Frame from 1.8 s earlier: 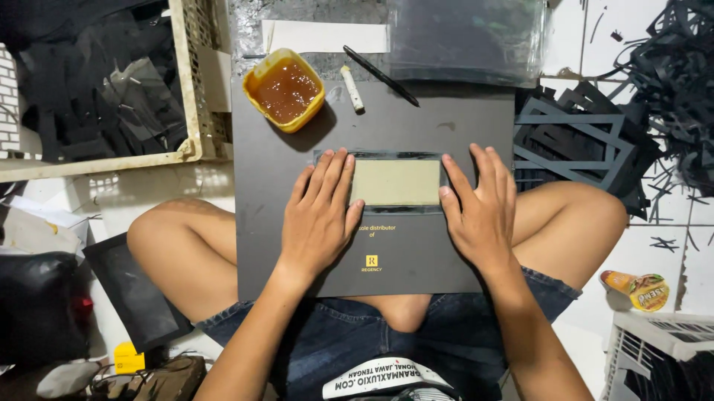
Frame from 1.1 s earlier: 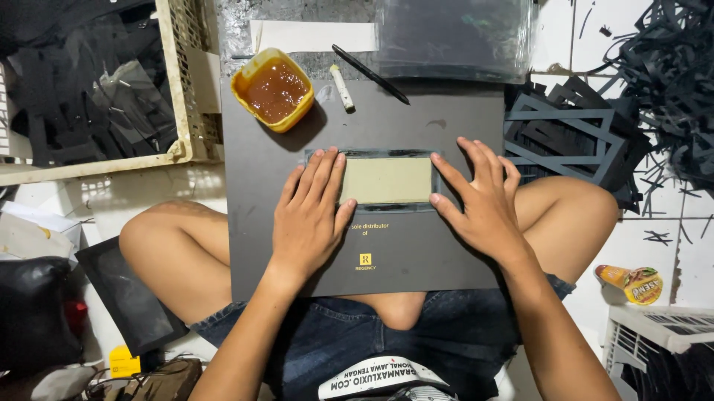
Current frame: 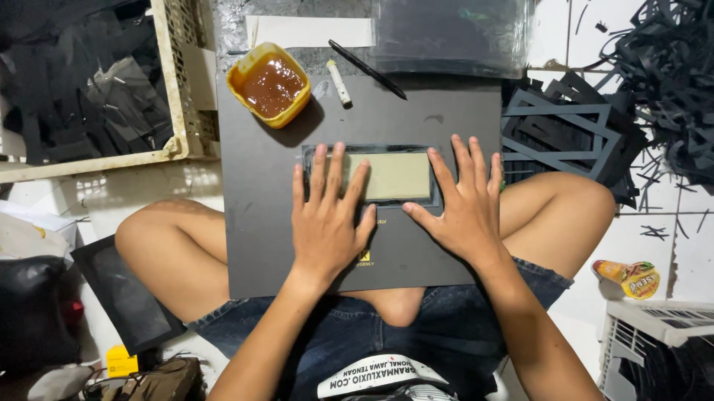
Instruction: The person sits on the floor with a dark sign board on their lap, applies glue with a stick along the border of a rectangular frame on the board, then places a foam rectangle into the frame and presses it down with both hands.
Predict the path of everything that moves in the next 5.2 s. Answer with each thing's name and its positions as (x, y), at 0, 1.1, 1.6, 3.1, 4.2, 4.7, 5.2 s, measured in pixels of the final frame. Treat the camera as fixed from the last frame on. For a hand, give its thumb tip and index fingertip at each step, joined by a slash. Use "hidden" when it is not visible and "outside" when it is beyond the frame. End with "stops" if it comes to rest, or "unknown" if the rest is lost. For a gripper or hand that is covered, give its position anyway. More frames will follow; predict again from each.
left hand: (374, 205)/(367, 161) (393, 204)/(397, 171) (393, 205)/(398, 172) (404, 203)/(397, 169) (397, 197)/(399, 170) (360, 197)/(365, 156) (314, 211)/(319, 185)
right hand: (404, 205)/(429, 151) (410, 203)/(404, 193) (413, 215)/(397, 203) (427, 220)/(410, 204) (447, 227)/(429, 212) (447, 224)/(433, 205) (421, 221)/(412, 205)

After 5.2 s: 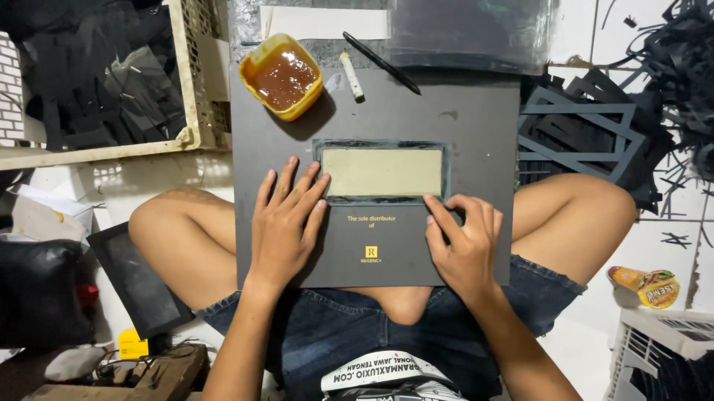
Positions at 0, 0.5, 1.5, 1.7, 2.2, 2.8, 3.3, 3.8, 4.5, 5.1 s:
left hand: (324, 200)/(331, 173) (330, 200)/(343, 173) (368, 198)/(369, 178) (368, 198)/(369, 179) (367, 197)/(374, 183) (338, 187)/(350, 168) (336, 185)/(335, 152) (317, 180)/(325, 149) (322, 195)/(324, 149) (325, 200)/(323, 149)
right hand: (432, 214)/(423, 198) (393, 206)/(389, 197) (388, 200)/(387, 195) (388, 203)/(382, 198) (404, 217)/(388, 203) (444, 205)/(455, 177) (419, 199)/(431, 161) (413, 192)/(427, 149) (340, 198)/(340, 153) (340, 198)/(341, 151)

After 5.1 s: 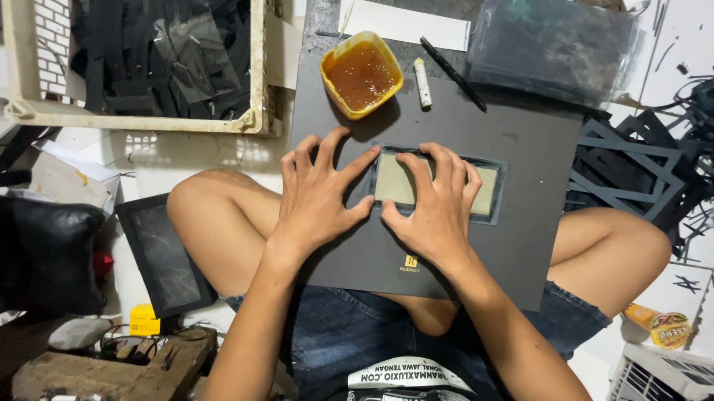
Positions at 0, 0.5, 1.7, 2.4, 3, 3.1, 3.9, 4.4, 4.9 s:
left hand: (370, 203)/(378, 151) (368, 202)/(378, 151) (369, 179)/(383, 141) (372, 173)/(391, 153) (375, 172)/(386, 154) (384, 172)/(388, 154) (442, 188)/(441, 150) (405, 173)/(409, 138) (377, 160)/(378, 131)
right hand: (386, 203)/(399, 157) (386, 205)/(399, 158) (497, 209)/(507, 174) (499, 199)/(502, 170) (477, 187)/(479, 164) (456, 189)/(459, 160) (453, 187)/(462, 154) (526, 203)/(540, 178) (494, 179)/(502, 152)

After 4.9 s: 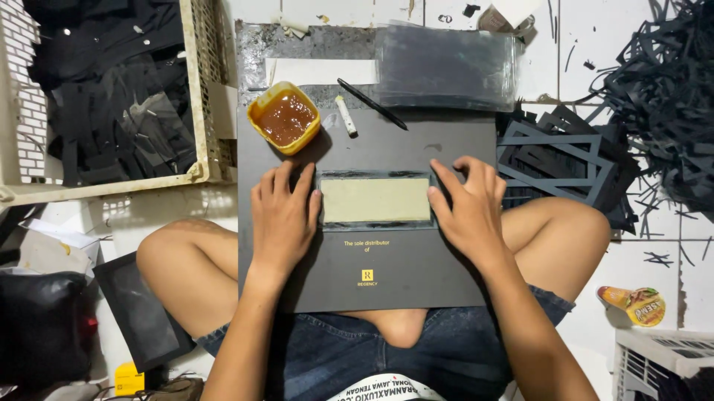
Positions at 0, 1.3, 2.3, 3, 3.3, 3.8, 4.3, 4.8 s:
black rectangular frame with clear plastic window: (375, 200) (379, 259) (380, 261) (381, 283) (380, 267) stops
left hand: (318, 191)/(313, 166) (314, 252)/(321, 233) (329, 316)/(327, 258) (314, 271)/(311, 268) (297, 260)/(298, 241) (323, 265)/(328, 245) (370, 265)/(374, 240) (416, 278)/(414, 244)
right hand: (430, 191)/(432, 166) (437, 244)/(429, 226) (426, 304)/(431, 259) (451, 273)/(453, 265) (457, 254)/(455, 238) (439, 257)/(432, 240) (438, 263)/(425, 246) (438, 258)/(433, 241)

